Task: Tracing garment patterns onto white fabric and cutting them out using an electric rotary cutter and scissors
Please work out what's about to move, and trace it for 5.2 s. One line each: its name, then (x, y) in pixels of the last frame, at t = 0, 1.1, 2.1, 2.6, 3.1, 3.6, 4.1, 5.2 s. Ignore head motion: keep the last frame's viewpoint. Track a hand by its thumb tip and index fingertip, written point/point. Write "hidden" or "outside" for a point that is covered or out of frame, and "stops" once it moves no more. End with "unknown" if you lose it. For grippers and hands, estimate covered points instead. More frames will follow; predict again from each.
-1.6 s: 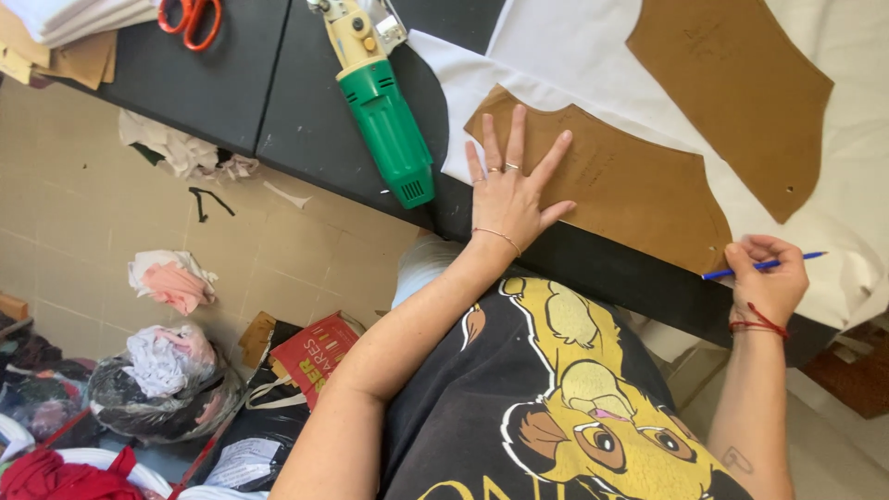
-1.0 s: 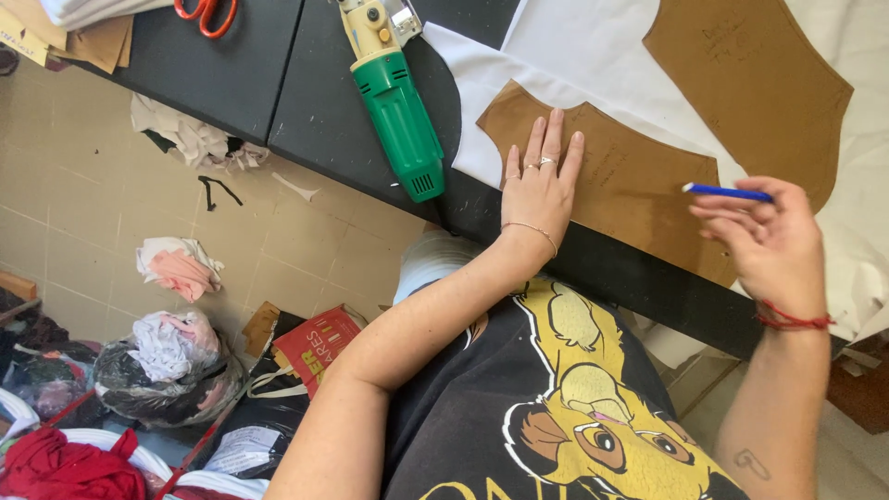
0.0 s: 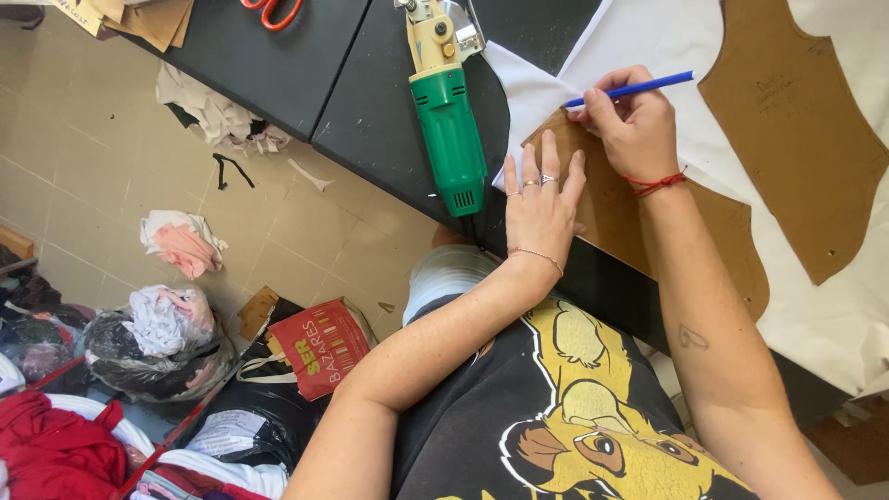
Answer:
blue pen: (628, 90) (695, 167) (769, 342) (731, 277) (553, 165) (536, 108) (849, 238) (843, 256)
long brown cardboard pattern: (636, 215) (636, 215) (636, 215) (636, 215) (636, 215) (636, 215) (664, 220) (664, 23)
left hand: (579, 230)/(580, 153) (581, 232)/(583, 153) (702, 297)/(752, 257) (618, 289)/(659, 235) (564, 284)/(590, 235) (566, 279)/(597, 224) (569, 207)/(550, 171) (523, 4)/outside
right hand: (590, 91)/(596, 94) (678, 151)/(675, 145) (782, 321)/(786, 318) (710, 263)/(718, 257) (537, 187)/(540, 178) (535, 131)/(538, 129) (820, 261)/(856, 252) (779, 127)/(797, 120)

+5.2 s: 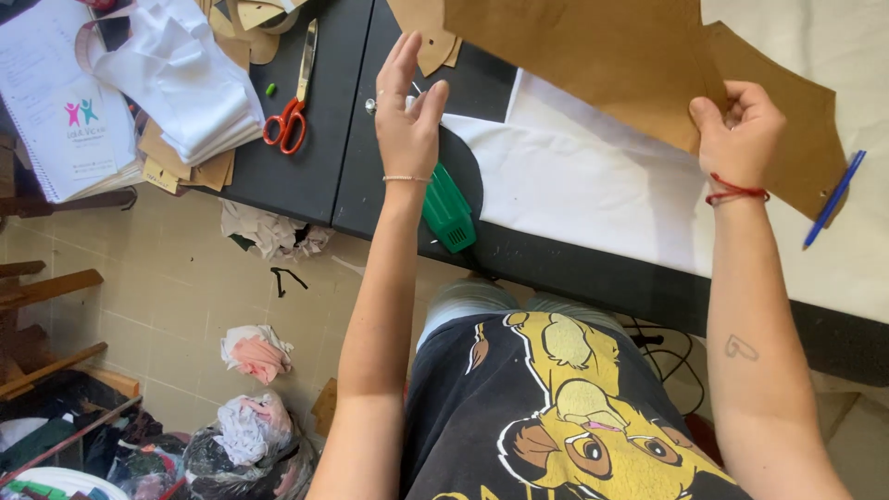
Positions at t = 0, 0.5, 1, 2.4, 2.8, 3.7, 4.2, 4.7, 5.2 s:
green electric rotary cutter: (444, 201) (412, 155) (595, 247) (825, 336) (843, 309) (783, 225) (820, 176) (785, 165) (713, 152)
long brown cardboard pattern: (590, 58) (614, 49) stops
left hand: (437, 85)/(415, 43) (333, 182)/(319, 166) (415, 161)/(423, 154) (720, 288)/(751, 277) (725, 285)/(744, 277) (605, 201)/(621, 190) (605, 203)/(617, 180) (604, 200)/(614, 191) (598, 198)/(609, 191)
right hand: (698, 104)/(709, 94) (402, 209)/(434, 147) (591, 283)/(601, 222) (800, 343)/(829, 328) (824, 327)/(848, 296) (770, 245)/(795, 215) (836, 217)/(823, 169) (805, 204)/(785, 163) (729, 188)/(719, 153)

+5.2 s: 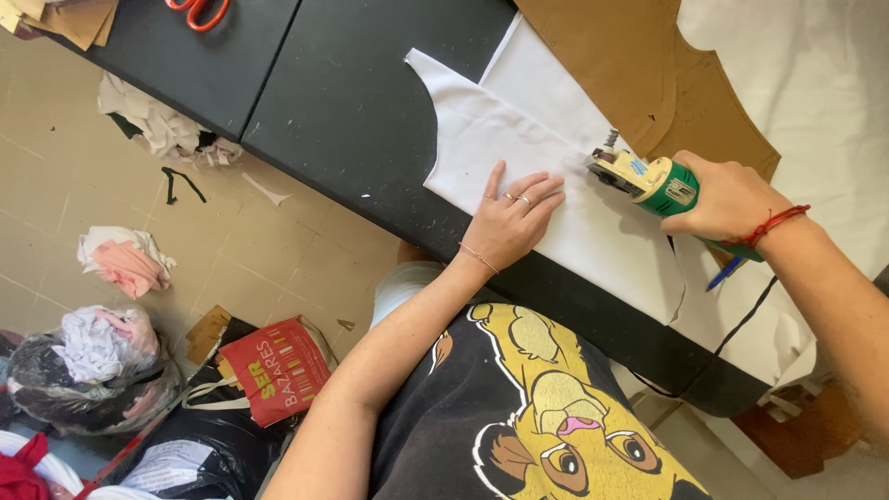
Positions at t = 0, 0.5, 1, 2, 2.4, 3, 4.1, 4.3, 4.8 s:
green electric rotary cutter: (664, 186) (617, 153) (623, 129) (576, 147) (538, 134) (488, 227) (461, 277) (470, 268) (489, 238)
left hand: (549, 201)/(562, 197) (528, 194)/(541, 191) (416, 164)/(416, 154) (421, 161)/(424, 161) (420, 165)/(424, 160) (400, 184)/(412, 182) (397, 192)/(412, 190) (396, 192)/(411, 190) (396, 194)/(404, 193)
right hand: (668, 227)/(670, 189) (622, 194)/(631, 158) (641, 168)/(631, 135) (572, 188)/(582, 146) (524, 173)/(550, 130) (453, 247)/(498, 216) (423, 281)/(470, 276) (436, 276)/(480, 265) (465, 257)/(497, 227)

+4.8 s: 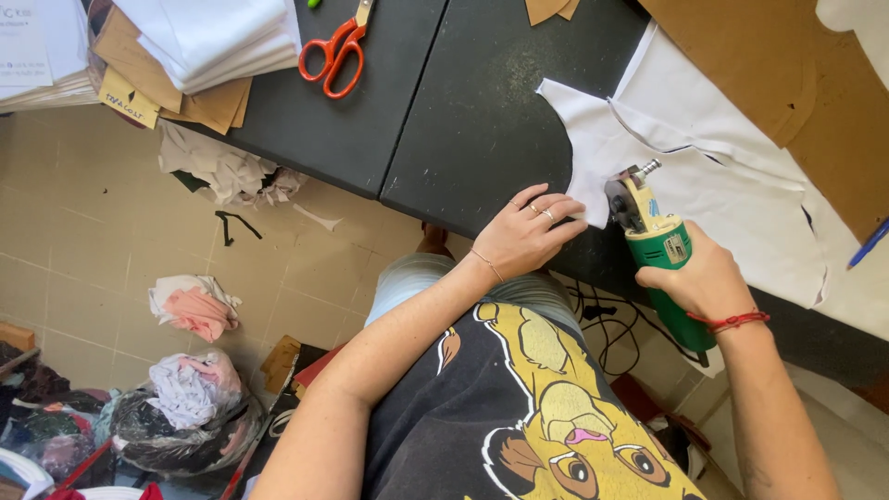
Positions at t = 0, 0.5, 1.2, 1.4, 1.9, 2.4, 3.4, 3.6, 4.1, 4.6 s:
green electric rotary cutter: (660, 253) (648, 216) (578, 230) (573, 228) (590, 201) (612, 178) (690, 289) (783, 321) outside outside
white fabric garment piece: (715, 208) (715, 208) (715, 208) (715, 208) (715, 208) (715, 208) (715, 208) (715, 208) (758, 228) (807, 235)
small white fabric scrap: (588, 206) (575, 181) (564, 149) (560, 151) (569, 146) (576, 136) hidden hidden hidden hidden
left hand: (569, 226)/(580, 225) (555, 198)/(563, 197) (549, 139)/(573, 134) (550, 138)/(568, 137) (550, 138)/(566, 138) (565, 158)/(570, 136) (251, 209)/(241, 201) (472, 193)/(472, 196) (613, 154)/(613, 138) (674, 207)/(673, 207)
right hand: (642, 277)/(660, 239) (631, 251)/(646, 209) (551, 208)/(597, 235) (554, 207)/(591, 232) (576, 177)/(608, 203) (593, 154)/(619, 180) (665, 294)/(694, 265) (746, 316)/(782, 310) (836, 332)/outside (872, 316)/outside

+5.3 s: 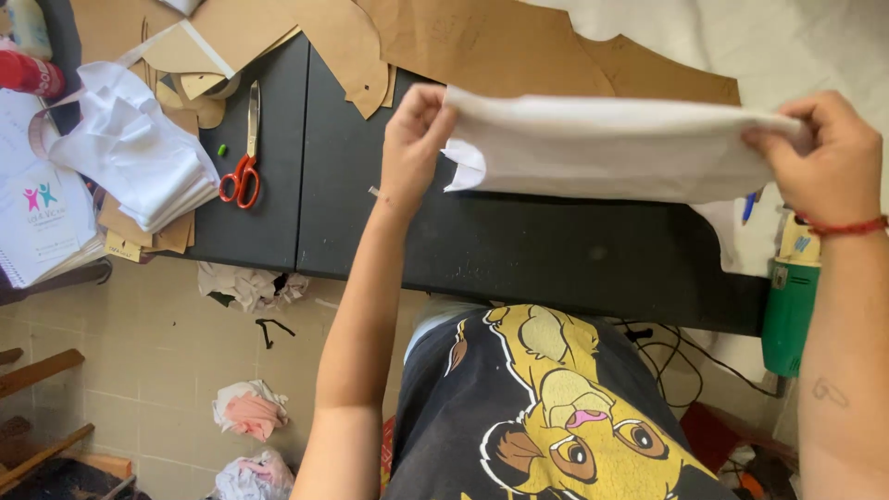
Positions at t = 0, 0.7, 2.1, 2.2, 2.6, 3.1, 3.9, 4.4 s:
white fabric garment piece: (611, 147) (568, 251) (422, 245) (416, 241) (422, 238) (425, 234) (442, 234) (437, 233)
left hand: (454, 111)/(454, 111) (444, 294)/(444, 294) (305, 248)/(306, 245) (309, 233)/(310, 229) (314, 230)/(300, 241) (347, 224)/(325, 207) (351, 215)/(375, 199) (345, 206)/(357, 192)
right hand: (753, 137)/(773, 126) (667, 315)/(659, 309) (529, 255)/(518, 247) (519, 235)/(514, 221) (515, 223)/(513, 212) (488, 204)/(495, 204) (500, 202)/(501, 198) (502, 200)/(506, 197)

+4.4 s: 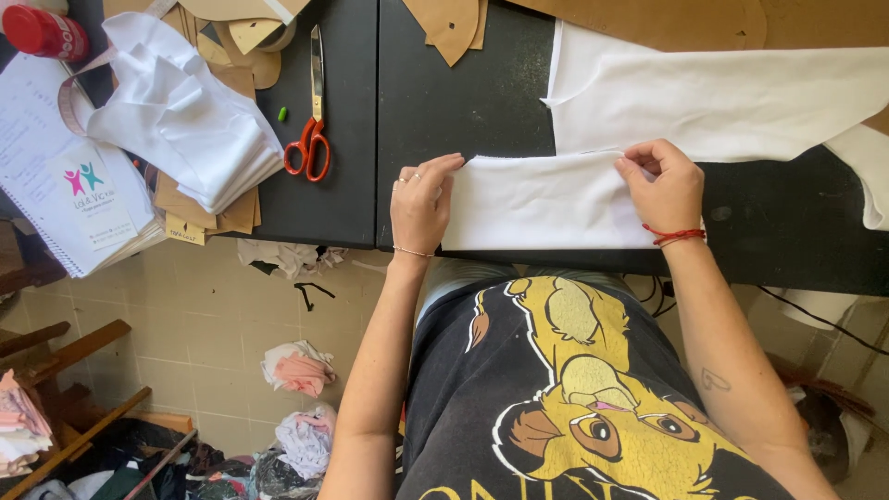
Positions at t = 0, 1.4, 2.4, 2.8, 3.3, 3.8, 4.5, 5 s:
shorter brown cardboard pattern: (827, 25) (827, 25) (647, 131) (577, 173) (610, 182) (525, 211) (508, 207) (509, 205)
white fabric garment piece: (549, 203) (546, 198) (545, 204) (469, 219) (462, 217) (446, 174) (440, 169) (438, 171)
left hand: (444, 178)/(462, 161) (481, 174)/(497, 153) (491, 201)/(461, 171) (391, 199)/(382, 208) (384, 202)/(377, 207) (382, 204)/(376, 205) (380, 205)/(380, 202) (385, 210)/(377, 200)
right hand: (619, 160)/(625, 156) (804, 99)/(797, 87) unknown

